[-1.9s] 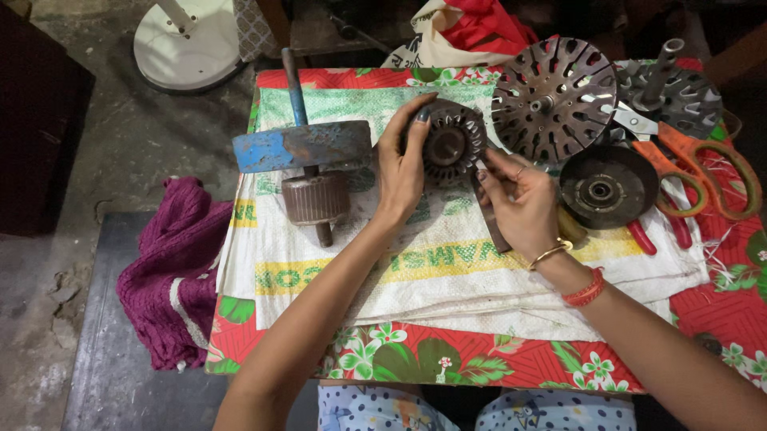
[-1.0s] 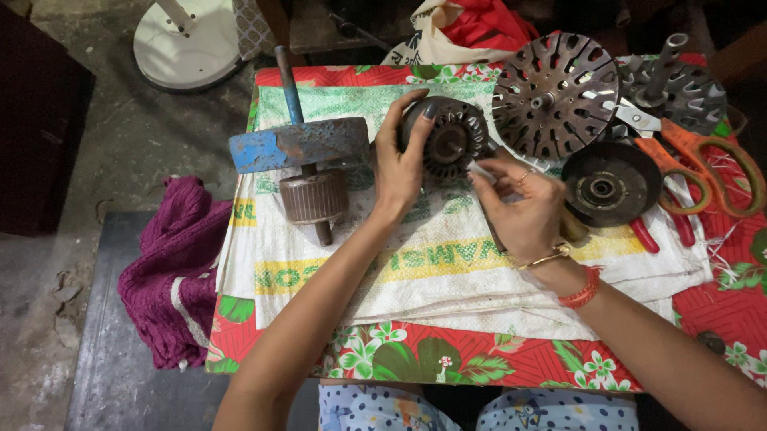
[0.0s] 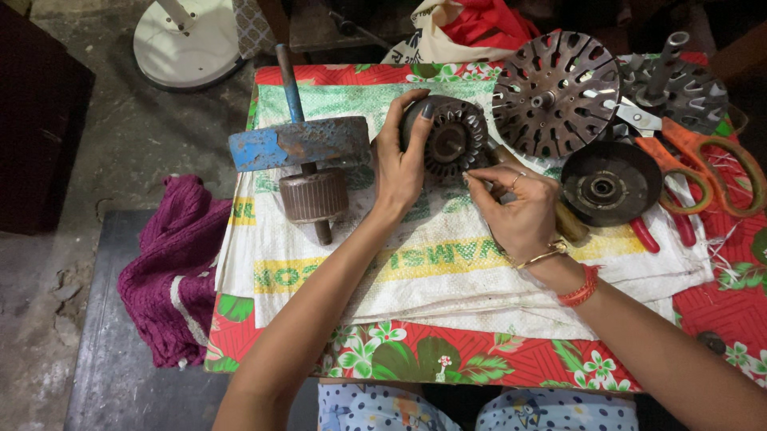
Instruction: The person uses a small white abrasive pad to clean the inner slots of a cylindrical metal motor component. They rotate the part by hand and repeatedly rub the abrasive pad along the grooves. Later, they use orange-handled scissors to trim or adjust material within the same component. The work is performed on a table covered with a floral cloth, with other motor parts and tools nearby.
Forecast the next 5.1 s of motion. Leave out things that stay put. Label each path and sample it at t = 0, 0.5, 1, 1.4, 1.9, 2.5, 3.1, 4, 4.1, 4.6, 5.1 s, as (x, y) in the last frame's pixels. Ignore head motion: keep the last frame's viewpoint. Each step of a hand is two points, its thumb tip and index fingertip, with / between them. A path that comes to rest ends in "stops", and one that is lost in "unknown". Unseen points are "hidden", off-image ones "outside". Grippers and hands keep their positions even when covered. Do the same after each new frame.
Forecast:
small white strip: (467, 176) (460, 172) (461, 173) (470, 177) (472, 175) (464, 178) (467, 175) (464, 174) (464, 174) (461, 178) (495, 147)
left hand: (426, 116)/(424, 94) (425, 116)/(424, 95) (425, 115)/(424, 95) (423, 117)/(423, 96) (428, 118)/(426, 97) (428, 117)/(427, 98) (428, 119)/(426, 97) (424, 119)/(423, 98) (423, 118)/(423, 97) (440, 123)/(428, 102) (437, 125)/(426, 103)
right hand: (471, 179)/(472, 168) (463, 176)/(465, 170) (462, 176)/(465, 166) (458, 176)/(464, 165) (472, 187)/(480, 161) (468, 183)/(467, 172) (473, 177)/(470, 168) (472, 176)/(470, 171) (471, 178)/(467, 172) (467, 185)/(466, 176) (509, 154)/(509, 144)

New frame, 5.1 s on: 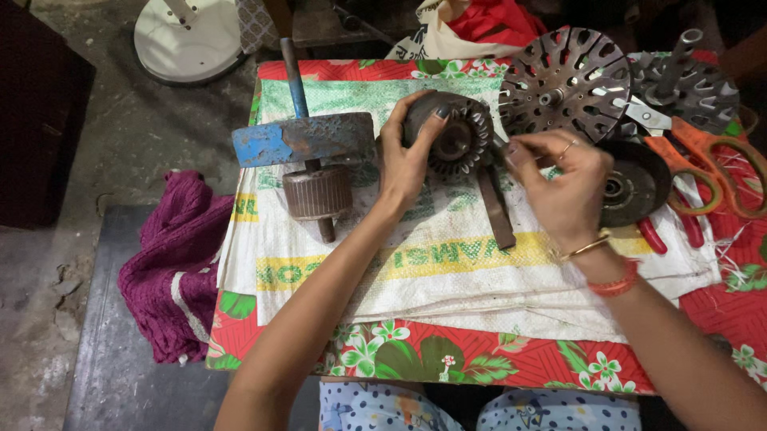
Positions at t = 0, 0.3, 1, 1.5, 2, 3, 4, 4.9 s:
small white strip: (500, 142) (498, 145) (493, 152) (510, 145) (520, 135) (492, 160) (491, 157) (489, 150)
left hand: (442, 119)/(430, 98) (439, 118)/(431, 98) (435, 119)/(430, 97) (427, 117)/(428, 95) (434, 123)/(417, 113) (422, 111)/(425, 89) (473, 174)/(486, 149) (474, 163)/(483, 131)
right hand: (513, 149)/(514, 139) (503, 173)/(502, 156) (489, 169)/(504, 135) (507, 158)/(513, 134) (521, 150)/(522, 124) (482, 175)/(505, 144) (489, 166)/(497, 150) (498, 163)/(502, 145)

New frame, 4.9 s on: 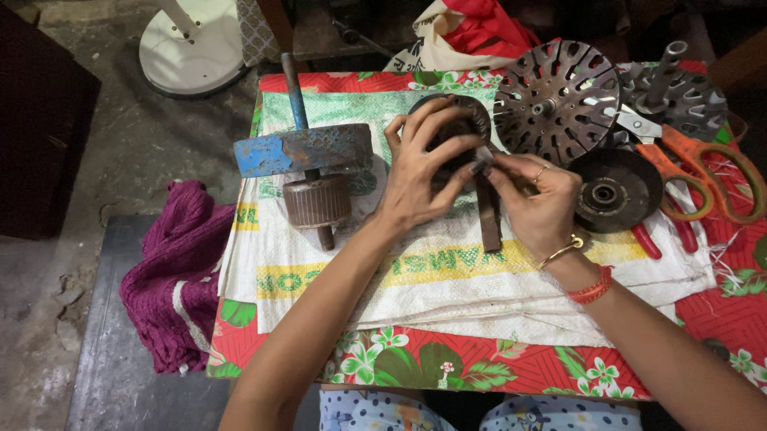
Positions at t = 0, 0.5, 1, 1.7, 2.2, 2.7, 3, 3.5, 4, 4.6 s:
small white strip: (483, 158) (478, 164) (474, 166) (476, 169) (478, 167) (473, 164) (474, 163) (474, 163) (474, 174) hidden
left hand: (469, 171)/(476, 139) (443, 146)/(409, 76) (440, 147)/(409, 79) (441, 148)/(417, 84) (445, 148)/(417, 85) (445, 147)/(418, 86) (443, 148)/(419, 87) (444, 146)/(419, 89) (442, 152)/(421, 94) (450, 159)/(426, 100)
right hand: (492, 170)/(495, 153) (487, 178)/(490, 164) (484, 175)/(485, 165) (473, 173)/(481, 167) (484, 174)/(489, 160) (475, 174)/(479, 152) (485, 171)/(487, 159) (486, 170)/(487, 161) (479, 179)/(482, 168) (480, 195)/(480, 180)

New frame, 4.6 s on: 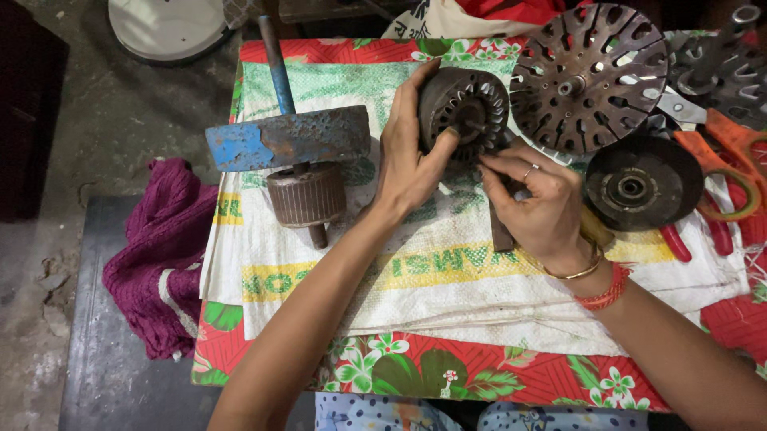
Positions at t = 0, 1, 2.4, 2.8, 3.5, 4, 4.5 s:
left hand: (454, 129)/(428, 61) (448, 136)/(425, 65) (449, 135)/(426, 65) (450, 134)/(426, 63) (468, 166)/(475, 124) (493, 161)/(489, 137) (487, 162)/(494, 135)
right hand: (486, 169)/(487, 152) (725, 77)/(731, 66) (731, 100)/(726, 94) (685, 96)/(677, 89) (501, 168)/(506, 146) (508, 165)/(531, 131) (547, 139)/(550, 124)

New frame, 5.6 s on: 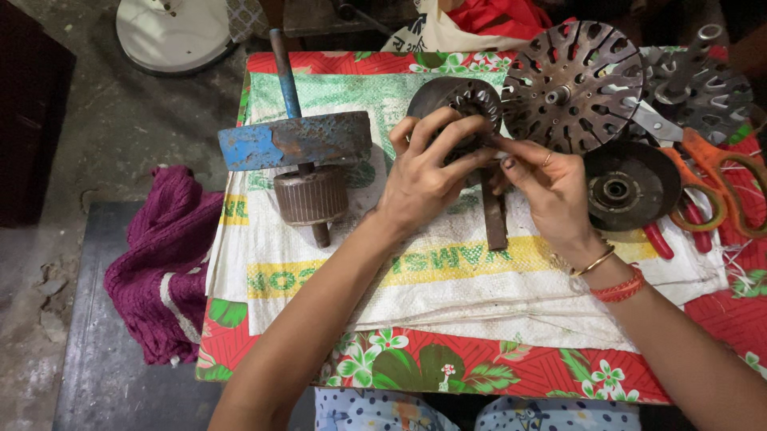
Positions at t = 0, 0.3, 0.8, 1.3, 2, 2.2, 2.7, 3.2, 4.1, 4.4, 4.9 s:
small white strip: (501, 154) (499, 155) (500, 152) (498, 155) (495, 149) (495, 148) (499, 148) (501, 148) (496, 143) (493, 141) (509, 165)
small white strip: hidden hidden hidden hidden hidden hidden hidden (649, 103) (478, 188) stops
orange-handled scissors: (699, 158) (699, 158) (699, 158) (699, 158) (699, 158) (699, 158) (699, 158) (699, 158) (686, 155) (684, 154) (706, 138)
left hand: (468, 171)/(492, 153) (478, 168)/(486, 145) (477, 168)/(488, 136) (480, 167)/(486, 140) (479, 166)/(475, 150) (481, 164)/(477, 148) (482, 163)/(481, 148) (483, 163)/(483, 147) (478, 164)/(477, 147) (476, 158)/(473, 145) (480, 173)/(490, 157)
right hand: (507, 165)/(494, 143) (502, 165)/(497, 139) (504, 166)/(500, 138) (501, 169)/(496, 143) (663, 122)/(658, 107) (626, 134)/(646, 125) (640, 133)/(647, 124) (670, 98)/(672, 89) (654, 120)/(648, 110) (644, 132)/(666, 106) (685, 102)/(674, 75)

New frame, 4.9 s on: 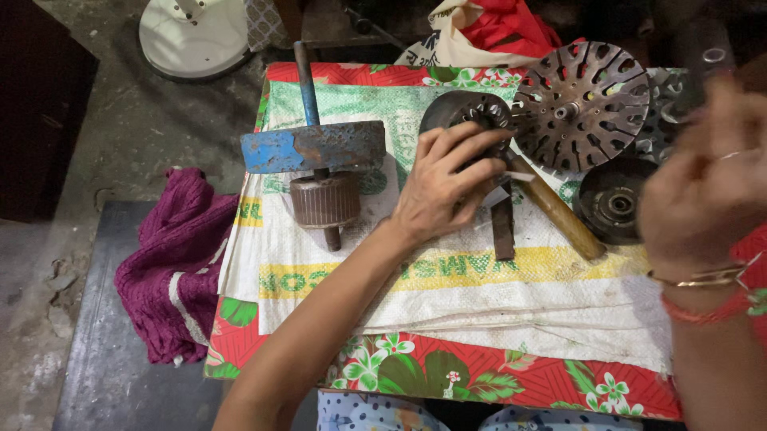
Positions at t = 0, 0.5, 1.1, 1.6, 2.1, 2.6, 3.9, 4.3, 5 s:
small white strip: (518, 176) hidden hidden (492, 106) (476, 96) (467, 78) stops
orange-handled scissors: (713, 156) (559, 179) (557, 198) (504, 179) (512, 171) (517, 141) (513, 137) (510, 133) (520, 128)
left hand: (489, 182)/(500, 167) (487, 188)/(505, 161) (488, 176)/(495, 155) (475, 106)/(480, 99) (461, 98)/(464, 95) (451, 84)/(455, 75) (456, 86)/(454, 84) stops
right hand: (691, 122)/(680, 96) (540, 185)/(525, 156) (532, 205)/(543, 190) (539, 157)/(512, 167) (551, 171)/(513, 170) (577, 147)/(518, 154) (515, 172)/(496, 142) (516, 180)/(498, 148) (530, 167)/(524, 122)

